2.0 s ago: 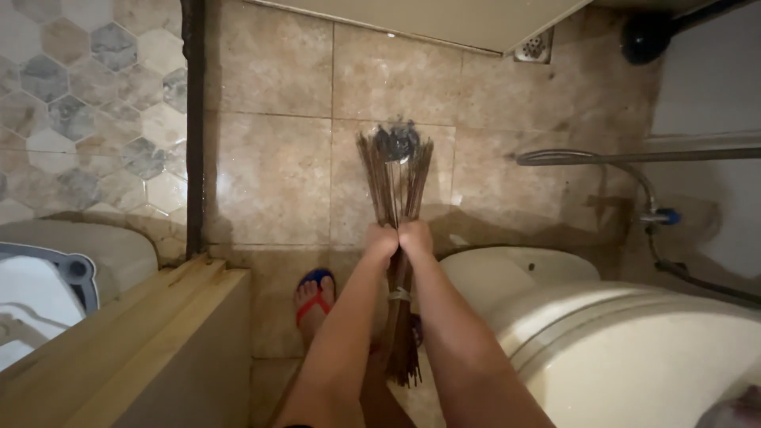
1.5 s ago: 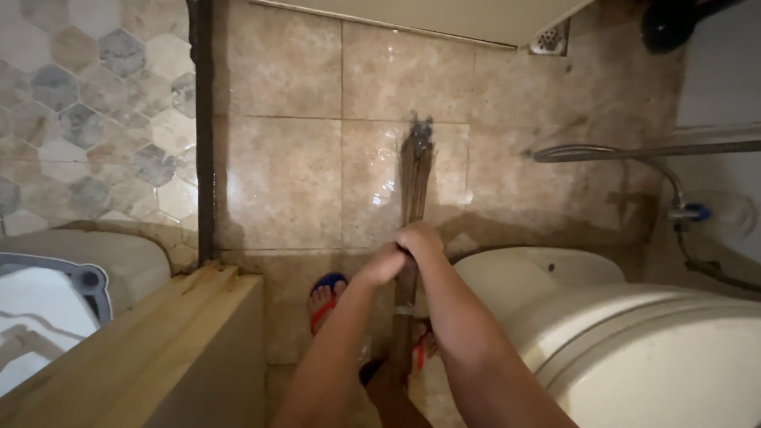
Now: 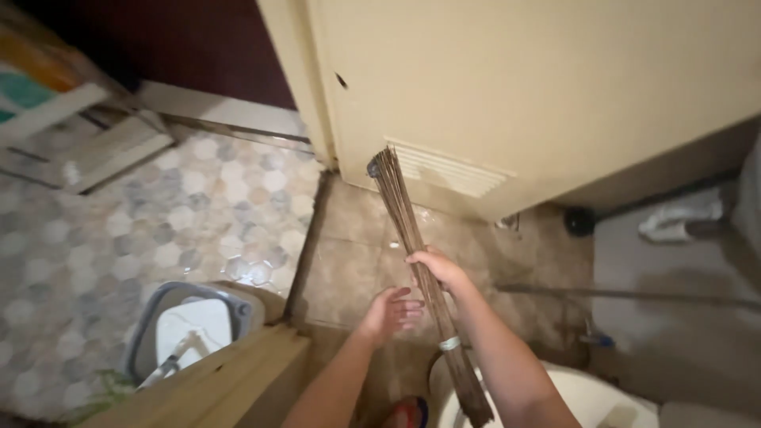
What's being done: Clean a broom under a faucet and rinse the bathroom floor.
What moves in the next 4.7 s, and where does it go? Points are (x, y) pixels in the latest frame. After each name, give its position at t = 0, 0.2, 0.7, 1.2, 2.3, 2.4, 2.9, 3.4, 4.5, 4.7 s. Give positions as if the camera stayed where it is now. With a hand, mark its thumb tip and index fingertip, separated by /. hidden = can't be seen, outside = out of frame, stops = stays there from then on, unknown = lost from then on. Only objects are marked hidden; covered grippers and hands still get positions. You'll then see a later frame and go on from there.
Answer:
brown stick broom: (428, 283) (433, 265) (343, 200) (8, 140) outside outside hidden hidden hidden hidden
dark clump of hair and debris: (375, 169) (350, 146) (172, 174) outside hidden hidden hidden hidden hidden hidden
left hand: (398, 284)/(414, 290) (397, 276)/(407, 279) (329, 214)/(346, 211) (21, 194)/(53, 174) unknown
right hand: (408, 256)/(411, 264) (404, 238)/(407, 249) (294, 201)/(305, 209) outside outside outside unknown

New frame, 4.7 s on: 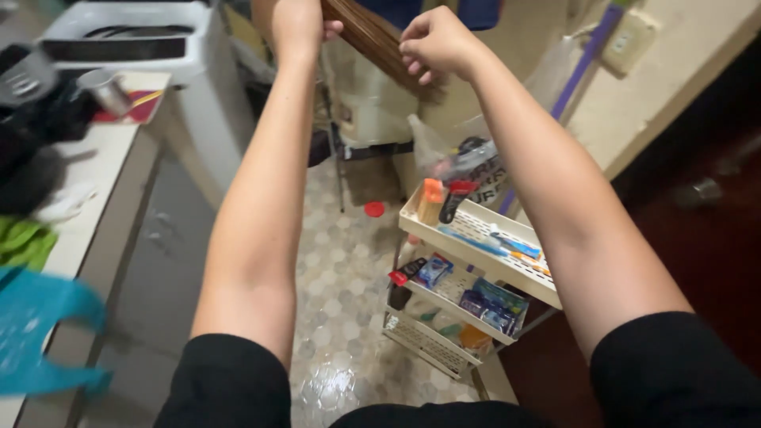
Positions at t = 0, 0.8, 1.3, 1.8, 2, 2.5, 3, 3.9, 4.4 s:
brown stick broom: (375, 38) (402, 293) (551, 364) outside outside outside outside outside outside
left hand: outside (410, 297)/(398, 294) (531, 381)/(524, 367) outside outside outside outside outside outside
right hand: (404, 49)/(402, 47) (452, 253)/(438, 275) (591, 347)/(565, 361) outside outside outside outside outside outside

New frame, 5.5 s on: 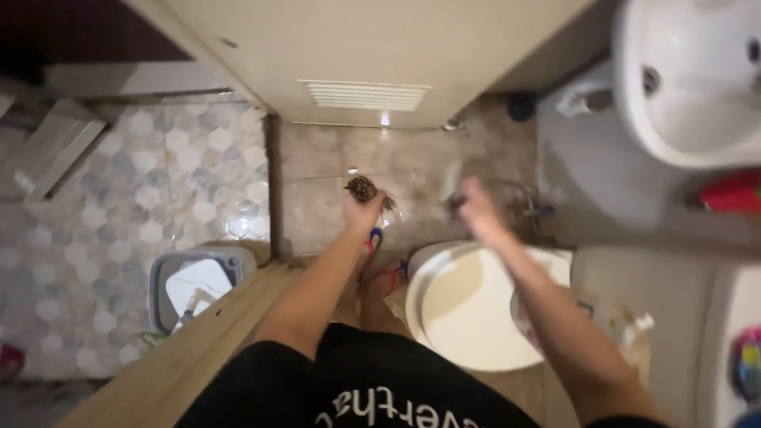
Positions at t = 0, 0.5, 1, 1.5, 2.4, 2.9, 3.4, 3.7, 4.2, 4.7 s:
brown stick broom: (367, 194) (302, 228) (278, 245) (281, 248) (277, 251) (286, 239) (286, 218) (292, 218) (308, 206) (279, 217)
chrome bidet sprayer with hose: (453, 193) (292, 281) (264, 305) (262, 270) (305, 259) (308, 255) (292, 252) (309, 236) (371, 219) (283, 230)
left hand: (383, 192)/(378, 195) (319, 222)/(314, 226) (293, 236)/(287, 240) (294, 233)/(280, 239) (289, 238)/(282, 245) (300, 228)/(292, 234) (303, 209)/(292, 212) (307, 209)/(299, 216) (323, 199)/(318, 205) (295, 208)/(290, 214)
right hand: (462, 206)/(461, 191) (321, 297)/(341, 275) (306, 306)/(324, 286) (302, 270)/(310, 248) (333, 259)/(348, 255) (339, 257)/(347, 252) (325, 255)/(332, 247) (337, 245)/(340, 236) (380, 232)/(386, 229) (313, 239)/(321, 234)

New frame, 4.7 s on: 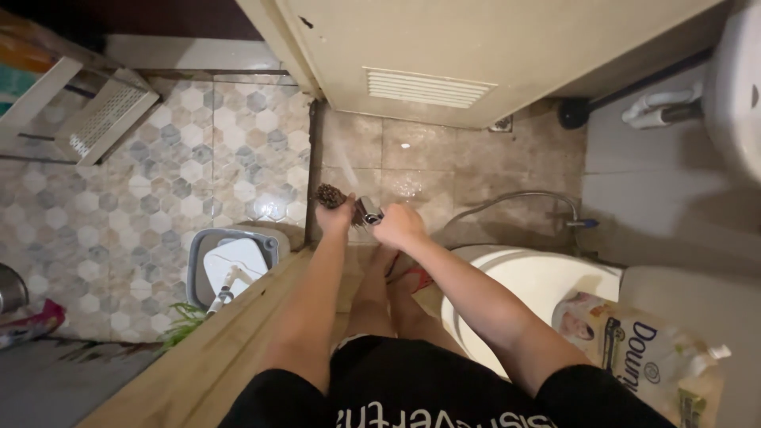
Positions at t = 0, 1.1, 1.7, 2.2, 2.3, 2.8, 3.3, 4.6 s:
brown stick broom: (338, 201) (332, 198) (339, 198) (336, 199) (341, 201) (385, 194) (396, 194) (496, 201)
chrome bidet sprayer with hose: (370, 213) (366, 202) (414, 199) (379, 220) (397, 219) (425, 217) (433, 229) (629, 255)
left hand: (354, 194)/(348, 200) (349, 191)/(343, 196) (355, 190)/(349, 196) (353, 192)/(346, 196) (357, 193)/(351, 199) (403, 188)/(395, 193) (414, 191)/(407, 195) (513, 203)/(505, 207)
right hand: (378, 226)/(384, 222) (371, 213)/(379, 210) (412, 213)/(420, 216) (387, 232)/(394, 230) (399, 234)/(409, 231) (433, 233)/(438, 228) (443, 240)/(448, 237) (620, 265)/(615, 266)

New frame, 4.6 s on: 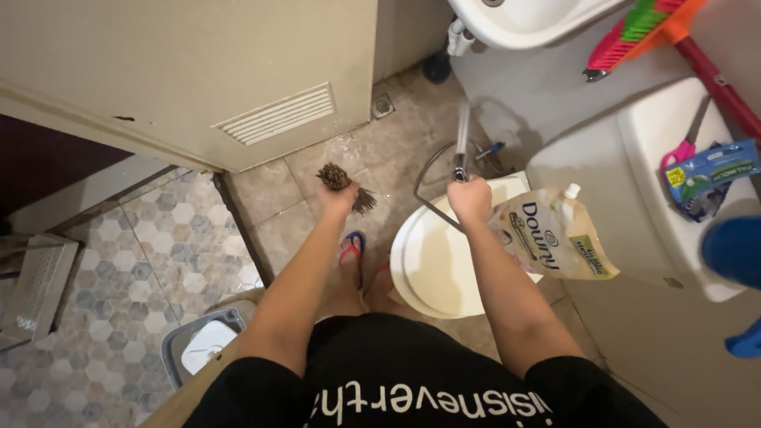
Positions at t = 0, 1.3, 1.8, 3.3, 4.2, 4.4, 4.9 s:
brown stick broom: (342, 185) (360, 140) (351, 143) (350, 143) (356, 153) (359, 154) (382, 158)
chrome bidet sprayer with hose: (460, 170) (455, 162) (411, 165) (402, 164) (405, 173) (405, 183) (443, 195)
left hand: (358, 180)/(353, 185) (377, 140)/(370, 140) (369, 141)/(361, 146) (367, 141)/(358, 147) (374, 155)/(365, 152) (377, 154)/(367, 151) (397, 161)/(389, 155)
right hand: (456, 182)/(459, 184) (450, 168)/(454, 174) (411, 171)/(416, 177) (400, 173)/(408, 176) (395, 176)/(406, 183) (396, 187)/(408, 194) (440, 201)/(452, 210)

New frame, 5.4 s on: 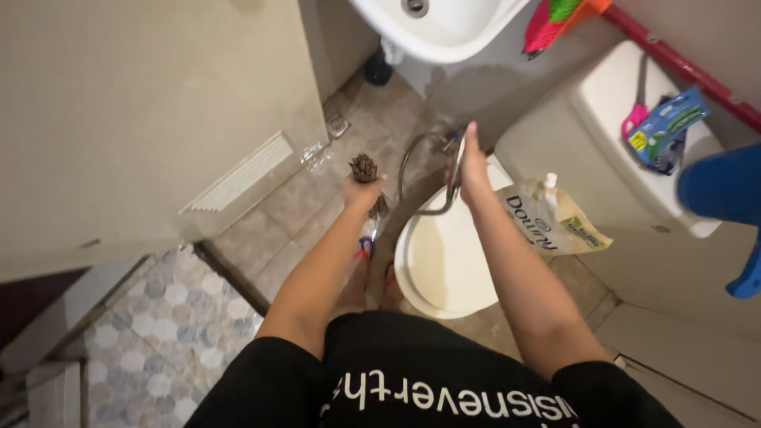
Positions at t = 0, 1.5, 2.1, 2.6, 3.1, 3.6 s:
brown stick broom: (367, 178) (452, 128) (454, 133) (361, 133) (306, 134) (290, 132)
chrome bidet sprayer with hose: (461, 149) (512, 19) (512, 19) (512, 19) (512, 19) hidden
left hand: (387, 174)/(376, 174) (460, 142)/(451, 131) (465, 141)/(456, 129) (377, 130)/(372, 134) (321, 132)/(311, 133) (302, 131)/(279, 134)
right hand: (469, 124)/(452, 151) (498, 99)/(502, 93) (468, 144)/(464, 143) (388, 143)/(385, 138) (313, 134)/(304, 122) (299, 138)/(294, 122)

